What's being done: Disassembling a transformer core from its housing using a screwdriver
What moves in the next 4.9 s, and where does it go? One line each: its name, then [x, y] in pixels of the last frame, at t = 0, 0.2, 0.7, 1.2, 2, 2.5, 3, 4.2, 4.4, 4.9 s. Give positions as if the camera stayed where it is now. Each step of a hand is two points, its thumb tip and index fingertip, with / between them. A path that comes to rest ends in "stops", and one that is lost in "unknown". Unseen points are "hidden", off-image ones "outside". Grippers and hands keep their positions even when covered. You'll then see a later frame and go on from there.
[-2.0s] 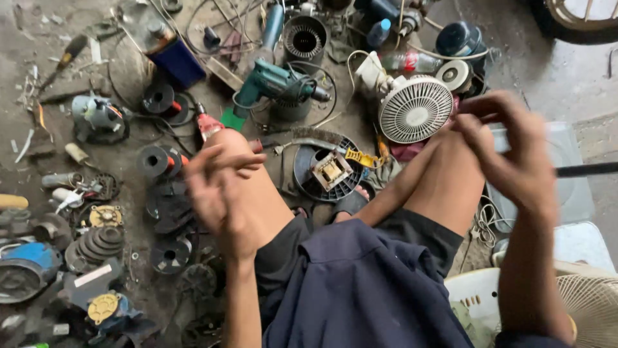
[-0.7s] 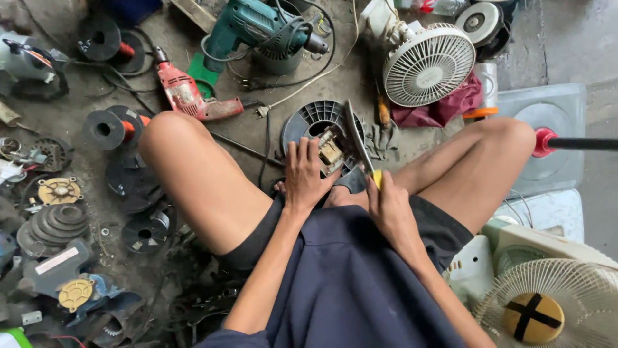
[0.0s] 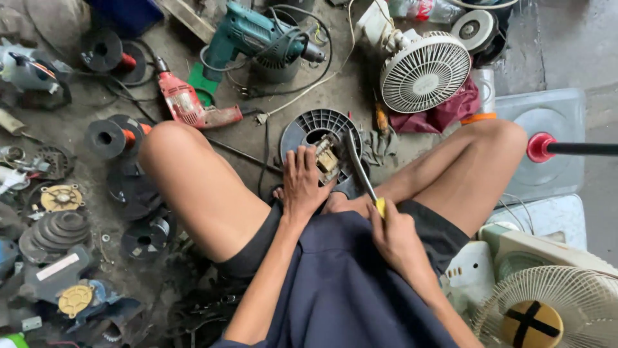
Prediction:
wire brush with yellow handle: [364, 179] [363, 142] [379, 175] [361, 148] [355, 145] [355, 131] [378, 169] [356, 147] [342, 125] [350, 122]
small transformer core: [326, 160] [329, 157] [327, 164] [326, 155] [328, 169] [328, 156] [319, 154] [320, 147] [318, 146] [322, 140]
left hand: [337, 173]/[317, 151] [336, 176]/[317, 150] [334, 179]/[316, 153] [337, 177]/[318, 150] [338, 181]/[318, 161] [335, 175]/[314, 153] [328, 174]/[306, 149] [327, 161]/[304, 139] [326, 166]/[306, 142] [328, 167]/[309, 142]
right hand: [373, 201]/[379, 207] [366, 173]/[374, 180] [375, 199]/[382, 202] [361, 180]/[367, 187] [356, 175]/[363, 177] [361, 167]/[367, 168] [374, 190]/[382, 197] [358, 166]/[366, 169] [342, 149]/[350, 157] [355, 152]/[367, 160]

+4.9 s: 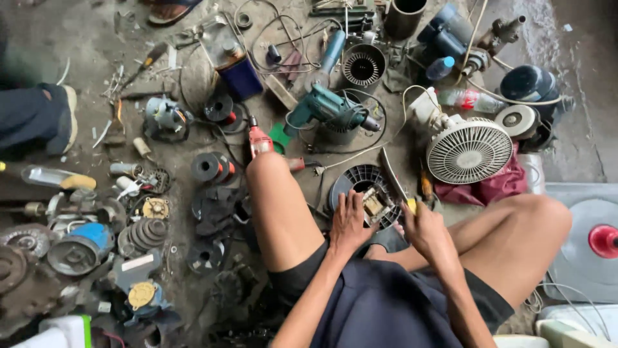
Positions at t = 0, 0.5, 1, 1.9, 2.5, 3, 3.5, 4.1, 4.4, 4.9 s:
wire brush with yellow handle: [398, 186] [405, 222] [391, 200] [389, 228] [403, 217] [397, 206] [407, 210] [391, 204] [395, 227] [405, 214]
small transformer core: [374, 205] [369, 213] [367, 212] [361, 220] [368, 218] [367, 222] [372, 216] [372, 228] [368, 221] [371, 219]
left hand: [377, 228]/[362, 203] [377, 231]/[360, 206] [371, 233]/[356, 206] [371, 235]/[353, 209] [375, 237]/[356, 212] [371, 238]/[356, 221] [373, 241]/[356, 214] stops
right hand: [402, 216]/[413, 225] [409, 244]/[417, 256] [392, 226]/[400, 236] [396, 242]/[403, 252] [408, 244]/[418, 252] [398, 235]/[405, 246] [412, 238]/[423, 248] [396, 222]/[410, 230] [401, 253]/[410, 264] [407, 239]/[418, 257]

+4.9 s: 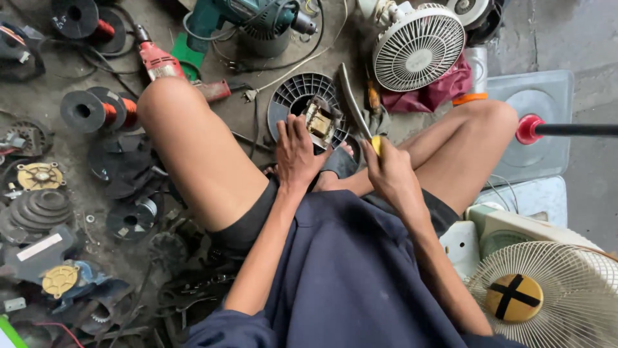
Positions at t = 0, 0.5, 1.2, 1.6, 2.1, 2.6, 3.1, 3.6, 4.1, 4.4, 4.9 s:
wire brush with yellow handle: [359, 115] [361, 124] [375, 113] [382, 112] [378, 110] [373, 111] [380, 109] [384, 107] [384, 110] [386, 112] [386, 119]
small transformer core: [320, 124] [317, 121] [322, 110] [329, 115] [324, 107] [327, 105] [324, 106] [296, 91] [295, 108] [302, 104] [315, 115]
left hand: [328, 148]/[304, 119] [329, 143]/[301, 118] [331, 119]/[304, 109] [329, 114]/[320, 112] [331, 120]/[325, 118] [333, 117]/[327, 113] [337, 122]/[309, 105] [302, 92]/[282, 96] [294, 104]/[290, 121] [302, 105]/[292, 121] [321, 128]/[305, 98]
right hand: [362, 146]/[373, 162] [365, 146]/[374, 164] [375, 140]/[374, 160] [380, 139]/[379, 159] [378, 139]/[376, 155] [373, 140]/[372, 155] [379, 138]/[378, 155] [382, 135]/[379, 152] [382, 136]/[378, 150] [383, 140]/[378, 154] [386, 144]/[383, 157]

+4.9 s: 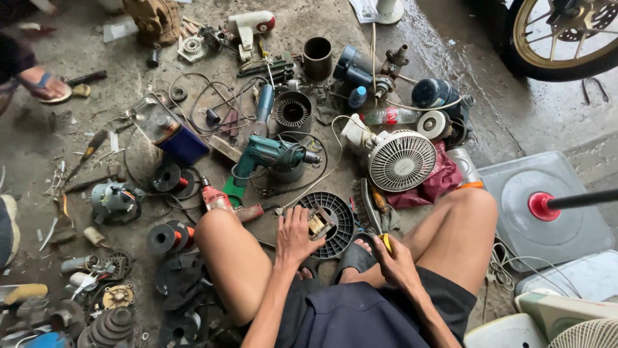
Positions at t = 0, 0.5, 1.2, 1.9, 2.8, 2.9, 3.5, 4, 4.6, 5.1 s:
wire brush with yellow handle: [373, 218] [368, 215] [370, 217] [364, 198] [351, 201] [355, 192] [352, 193] [344, 203] [345, 213] [335, 214]
small transformer core: [317, 224] [328, 226] [326, 216] [327, 211] [320, 208] [322, 207] [329, 212] [330, 214] stops
left hand: [324, 234]/[307, 212] [333, 240]/[320, 210] [334, 227]/[316, 205] [334, 226]/[314, 205] [337, 221]/[307, 203] [337, 219]/[308, 203] [341, 224]/[316, 209] [344, 226]/[317, 211] stops
right hand: [377, 239]/[380, 251] [373, 236]/[375, 248] [373, 236]/[375, 250] [366, 221]/[366, 226] [362, 212]/[367, 232] [365, 210]/[367, 232] [362, 209]/[369, 233] [360, 216]/[360, 230] [359, 226]/[372, 242] [345, 223]/[347, 242]

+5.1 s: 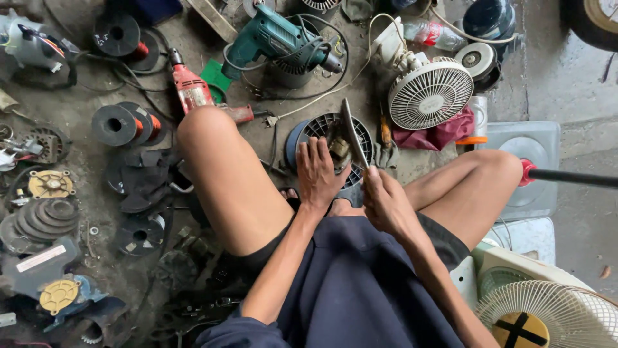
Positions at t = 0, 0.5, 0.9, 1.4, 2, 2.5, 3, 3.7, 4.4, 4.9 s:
wire brush with yellow handle: [358, 150] [351, 123] [359, 148] [357, 131] [352, 122] [350, 118] [360, 136] [349, 143] [352, 121] [363, 87]
small transformer core: [339, 147] [338, 150] [337, 143] [338, 150] [335, 144] [337, 140] [337, 135] [331, 148] [334, 139] [337, 132]
left hand: [348, 160]/[325, 138] [346, 165]/[323, 142] [347, 166]/[323, 145] [342, 164]/[322, 144] [343, 163]/[319, 140] [343, 161]/[320, 138] [346, 153]/[321, 134] [342, 160]/[318, 138] [339, 155]/[319, 133] [335, 151]/[322, 131]
right hand: [371, 165]/[364, 186] [362, 142]/[358, 169] [360, 166]/[354, 189] [368, 156]/[359, 182] [363, 145]/[357, 169] [357, 140]/[350, 163] [369, 154]/[363, 179] [361, 152]/[357, 174] [364, 143]/[355, 169] [366, 122]/[345, 144]

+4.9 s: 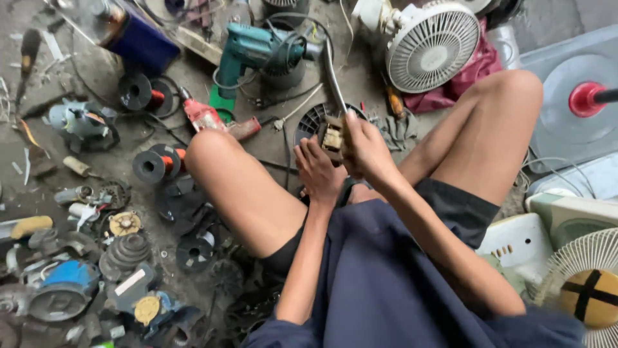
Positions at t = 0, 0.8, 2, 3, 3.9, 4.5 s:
wire brush with yellow handle: [338, 95] [330, 117] [338, 119] [330, 111] [339, 152] [322, 108]
small transformer core: [333, 137] [330, 146] [331, 143] [333, 147] [330, 150] [328, 144]
left hand: [337, 154]/[317, 141] [338, 164]/[313, 145] [345, 159]/[314, 143] [346, 163]/[315, 147] [343, 166]/[313, 149] [341, 163]/[311, 146]
right hand: [347, 126]/[338, 148] [342, 136]/[336, 160] [350, 147]/[351, 165] [345, 135]/[346, 155] [347, 167]/[351, 187] [337, 136]/[339, 155]

